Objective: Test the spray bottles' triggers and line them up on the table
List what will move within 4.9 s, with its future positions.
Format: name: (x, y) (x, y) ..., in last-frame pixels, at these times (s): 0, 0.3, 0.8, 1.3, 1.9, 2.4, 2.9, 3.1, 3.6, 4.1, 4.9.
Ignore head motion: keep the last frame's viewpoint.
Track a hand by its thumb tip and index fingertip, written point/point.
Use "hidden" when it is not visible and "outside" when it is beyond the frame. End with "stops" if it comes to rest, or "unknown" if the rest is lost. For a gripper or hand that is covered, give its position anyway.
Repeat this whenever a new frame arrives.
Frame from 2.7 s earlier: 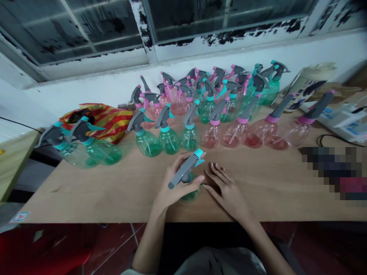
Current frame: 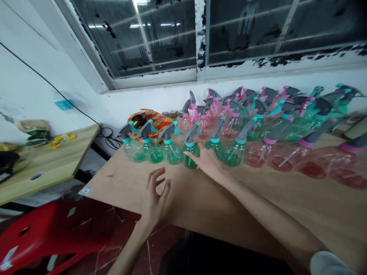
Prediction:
green spray bottle with grey head: (191, 150) (192, 168) (230, 196) (245, 195) (243, 189) (243, 188) (243, 188) (244, 188) stops
left hand: (168, 179)/(166, 170) (190, 182)/(181, 165) (249, 186)/(248, 170) (248, 184)/(261, 170) (245, 178)/(254, 165) (249, 179)/(255, 170) (248, 178)/(252, 162) (247, 178)/(252, 163) (247, 177)/(253, 171) (248, 177)/(252, 162) (249, 173)/(253, 169)
right hand: (186, 152)/(193, 146) (192, 173)/(196, 162) (227, 208)/(232, 188) (260, 200)/(256, 186) stops

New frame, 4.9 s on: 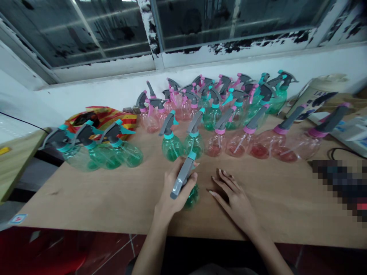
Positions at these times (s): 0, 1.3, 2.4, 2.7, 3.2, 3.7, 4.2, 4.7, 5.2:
green spray bottle with grey head: (188, 186) (188, 187) (188, 187) (189, 188) (189, 188) (187, 187) (157, 189) (144, 156) (143, 150)
left hand: (193, 174)/(197, 168) (193, 175)/(198, 160) unknown

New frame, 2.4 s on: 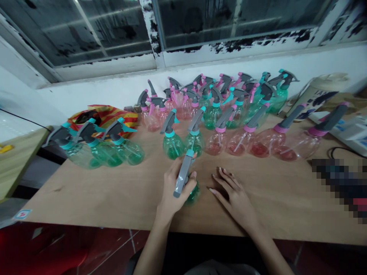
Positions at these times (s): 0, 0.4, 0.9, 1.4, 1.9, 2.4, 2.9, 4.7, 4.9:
green spray bottle with grey head: (189, 184) (189, 184) (190, 184) (188, 184) (157, 186) (145, 154) (144, 148) (148, 145) (148, 145)
green spray bottle with grey head: (172, 140) (172, 140) (172, 140) (172, 140) (172, 140) (172, 140) (172, 143) (188, 191) (187, 190)
right hand: (213, 191)/(212, 176) (213, 191)/(213, 176) (213, 191)/(212, 176) (213, 190)/(213, 176) (213, 193)/(214, 177) (208, 188)/(209, 174) (167, 151)/(178, 137) (214, 197)/(215, 177) (214, 197)/(216, 178)

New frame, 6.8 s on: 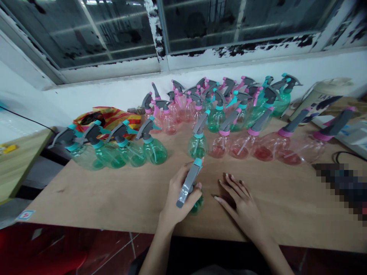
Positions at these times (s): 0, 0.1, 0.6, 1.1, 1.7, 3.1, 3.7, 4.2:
green spray bottle with grey head: (194, 193) (194, 193) (194, 194) (194, 194) (193, 193) (186, 191) (196, 191) (194, 189)
left hand: (198, 185)/(202, 166) (198, 185)/(200, 165) (198, 185)/(205, 170) (199, 184)/(205, 168) (197, 183)/(202, 164) (189, 183)/(194, 162) (204, 179)/(208, 175) (214, 196)/(198, 152)
right hand: (218, 199)/(220, 181) (218, 199)/(220, 181) (219, 199)/(220, 181) (218, 199)/(220, 181) (219, 199)/(220, 181) (214, 200)/(216, 182) (215, 202)/(215, 184) (189, 218)/(202, 187)

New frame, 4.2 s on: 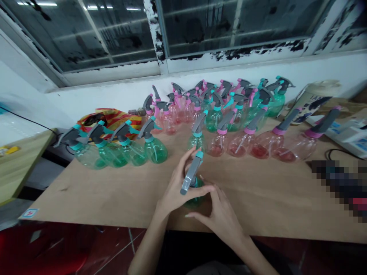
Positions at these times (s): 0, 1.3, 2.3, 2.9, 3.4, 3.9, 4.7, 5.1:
green spray bottle with grey head: (194, 184) (175, 142) stops
green spray bottle with grey head: (197, 139) (197, 139) (198, 147) (207, 191) (200, 191) (201, 190) (204, 189) (208, 180)
left hand: (212, 189)/(197, 149) (162, 189)/(161, 177) (183, 186)/(179, 174) (219, 184)/(214, 162) (201, 182)/(208, 164) unknown
right hand: (189, 212)/(201, 183) (170, 156)/(185, 143) (191, 155)/(207, 145) (196, 212)/(209, 188) (220, 193)/(225, 172) (219, 192)/(222, 174) stops

